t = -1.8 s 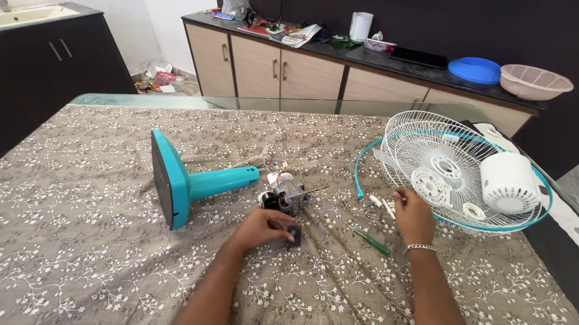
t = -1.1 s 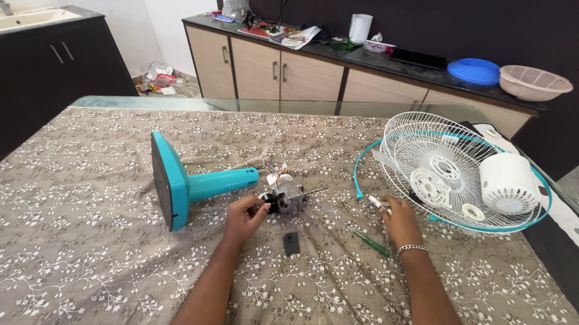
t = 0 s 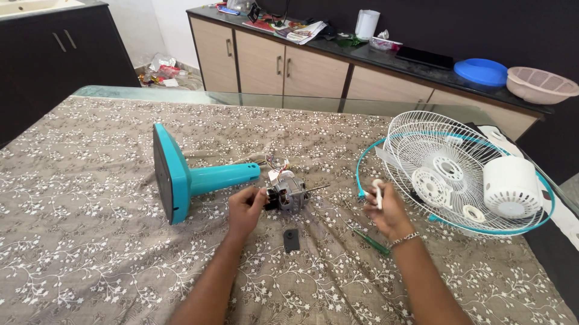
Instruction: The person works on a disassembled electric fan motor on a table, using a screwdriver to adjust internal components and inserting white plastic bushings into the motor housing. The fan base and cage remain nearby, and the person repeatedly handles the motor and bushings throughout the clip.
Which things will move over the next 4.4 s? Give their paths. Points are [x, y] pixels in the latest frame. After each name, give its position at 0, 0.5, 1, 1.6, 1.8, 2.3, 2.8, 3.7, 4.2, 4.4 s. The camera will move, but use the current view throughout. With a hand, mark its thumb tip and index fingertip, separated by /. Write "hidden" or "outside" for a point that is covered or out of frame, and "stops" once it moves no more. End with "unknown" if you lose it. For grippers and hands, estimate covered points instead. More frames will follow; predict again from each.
white plastic shaft: [379, 197] [344, 208] [334, 214] [329, 208] [328, 209] [317, 203] [295, 180] [279, 173] [288, 181] [300, 189]
round white plastic gear: [377, 183] [340, 195] [337, 200] [335, 198] [340, 193] [311, 235] [283, 279] [274, 293] [283, 273] [306, 217]
short white plastic bushing: hidden [340, 210] [324, 206] hidden hidden hidden [307, 212] stops
left hand: [265, 189]/[265, 198] [327, 213]/[326, 205] [323, 222]/[325, 212] [326, 221]/[325, 208] [324, 223]/[324, 209] [312, 211]/[309, 202] [288, 193]/[283, 191] [271, 186]/[266, 186] [280, 191]/[275, 191] [288, 198]/[285, 197]
right hand: [379, 182]/[370, 184] [344, 189]/[337, 186] [345, 193]/[321, 190] [344, 193]/[324, 187] [341, 190]/[336, 186] [333, 196]/[327, 189] [280, 273]/[286, 260] [273, 312]/[262, 299] [286, 282]/[281, 268] [309, 222]/[308, 214]

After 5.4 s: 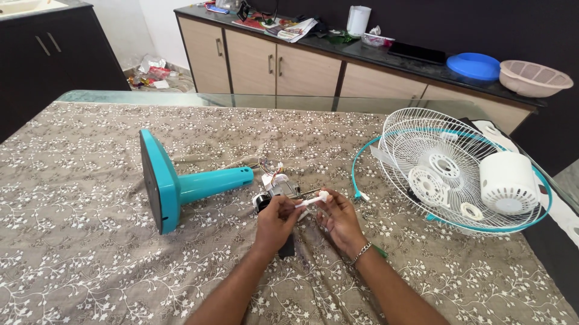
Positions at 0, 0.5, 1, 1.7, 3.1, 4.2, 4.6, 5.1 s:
round white plastic gear: [324, 195] [311, 204] [313, 208] [322, 198] [312, 197] [327, 194] [321, 196] [318, 198]
left hand: [301, 210]/[292, 204] [301, 212]/[292, 205] [305, 217]/[306, 206] [306, 211]/[303, 202] [304, 211]/[293, 195] [304, 211]/[292, 199] stops
right hand: [330, 199]/[324, 192] [321, 205]/[313, 200] [321, 203]/[311, 210] [319, 202]/[319, 191] [315, 206]/[319, 195] [336, 194]/[324, 191] [331, 194]/[314, 198] [326, 197]/[315, 199]

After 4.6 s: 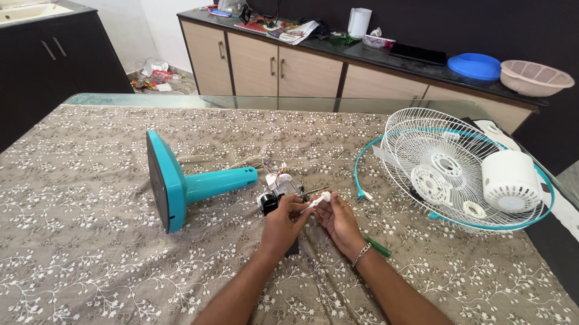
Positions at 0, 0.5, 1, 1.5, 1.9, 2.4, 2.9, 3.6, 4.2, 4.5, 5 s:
metal fan motor: [282, 190] [282, 190] [282, 190] [282, 190] [282, 190] [282, 190] [282, 190] [282, 190] [292, 202] stops
white plastic shaft: [317, 201] [313, 203] [315, 210] [296, 197] [303, 206] [306, 202] [318, 195] [315, 201] [296, 211] [292, 214] [288, 213]
round white plastic gear: [326, 196] [322, 197] [333, 192] [315, 201] [318, 199] [320, 198] [312, 200] [314, 203] [301, 214] [297, 215] [291, 214]
left hand: [310, 212]/[298, 200] [311, 211]/[299, 199] [310, 217]/[311, 194] [299, 201]/[294, 197] [308, 210]/[303, 198] [304, 208]/[301, 200] [307, 210]/[304, 189] [283, 218]/[271, 182] [286, 225]/[278, 201] [276, 222]/[279, 203] [275, 217]/[278, 204]
right hand: [335, 193]/[318, 198] [330, 196]/[319, 199] [335, 195]/[331, 191] [315, 210]/[316, 198] [317, 209]/[318, 195] [320, 207]/[321, 192] [315, 211]/[313, 193] [312, 218]/[312, 197] [305, 221]/[302, 212] [306, 224]/[304, 217] [300, 224]/[299, 218]

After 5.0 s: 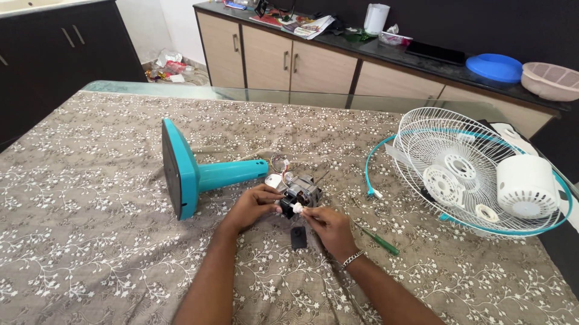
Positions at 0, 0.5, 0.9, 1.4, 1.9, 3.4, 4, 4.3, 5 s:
black gearbox cover plate: [299, 237] [299, 237] [299, 237] [299, 237] [299, 237] [297, 239] [296, 220] [292, 204] [289, 204]
white plastic shaft: [294, 207] [293, 207] [292, 208] [292, 209] [293, 210] [285, 203] [282, 202] hidden hidden
left hand: [281, 210]/[284, 197] [280, 209]/[284, 197] [280, 211]/[285, 199] [280, 212]/[283, 198] [277, 203]/[282, 197] [285, 215]/[282, 188] [280, 210]/[274, 184] [284, 207]/[282, 197] [283, 215]/[287, 200]
right hand: [306, 218]/[305, 212] [303, 221]/[303, 215] [300, 220]/[301, 215] [299, 217]/[297, 211] [297, 217]/[298, 209] [292, 232]/[301, 224] [300, 225]/[301, 212] [308, 213]/[301, 208] [298, 222]/[297, 216]

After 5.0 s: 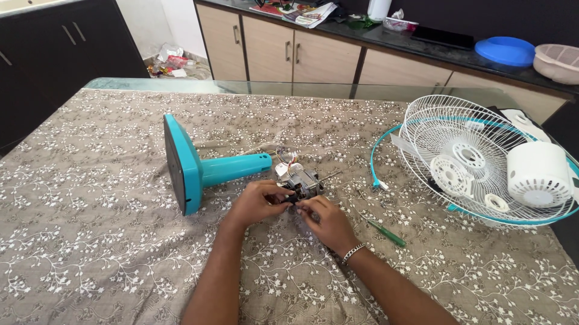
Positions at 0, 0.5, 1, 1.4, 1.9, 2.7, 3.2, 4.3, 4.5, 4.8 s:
black gearbox cover plate: [293, 197] [285, 197] [284, 192] [287, 192] [284, 189] [284, 190] [283, 190] [288, 193] stops
left hand: [287, 207]/[291, 192] [288, 207]/[291, 191] [291, 199]/[292, 187] [293, 199]/[292, 186] [292, 199]/[283, 181] [291, 200]/[282, 184] [291, 200]/[282, 182] [284, 201]/[288, 183] stops
right hand: [303, 215]/[302, 208] [299, 220]/[302, 214] [373, 181]/[376, 181] [383, 191]/[384, 190] [381, 205]/[382, 200] [392, 179]/[392, 179] [394, 181]/[393, 181] [293, 211]/[289, 208] stops

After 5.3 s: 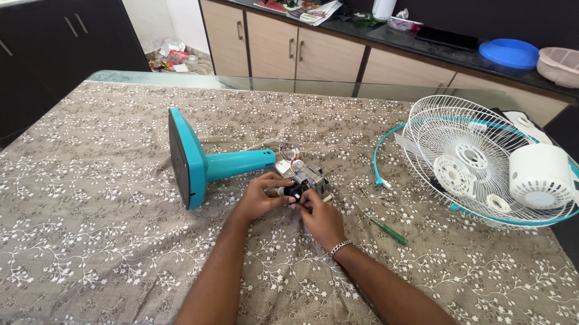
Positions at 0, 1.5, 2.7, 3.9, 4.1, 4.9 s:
white plastic shaft: hidden [297, 196] [295, 196] [296, 185] stops
green-handled screwdriver: [389, 231] [368, 220] [313, 217] [320, 197] [319, 198] [314, 197]
left hand: [292, 201]/[293, 185] [293, 206]/[295, 183] [290, 200]/[284, 182] [292, 182]/[289, 177] [288, 177]/[285, 174] [291, 176]/[288, 176]
right hand: [297, 205]/[302, 202] [360, 201]/[354, 200] [307, 219]/[309, 215] [316, 200]/[321, 191] [313, 200]/[320, 191] [310, 201]/[318, 193]

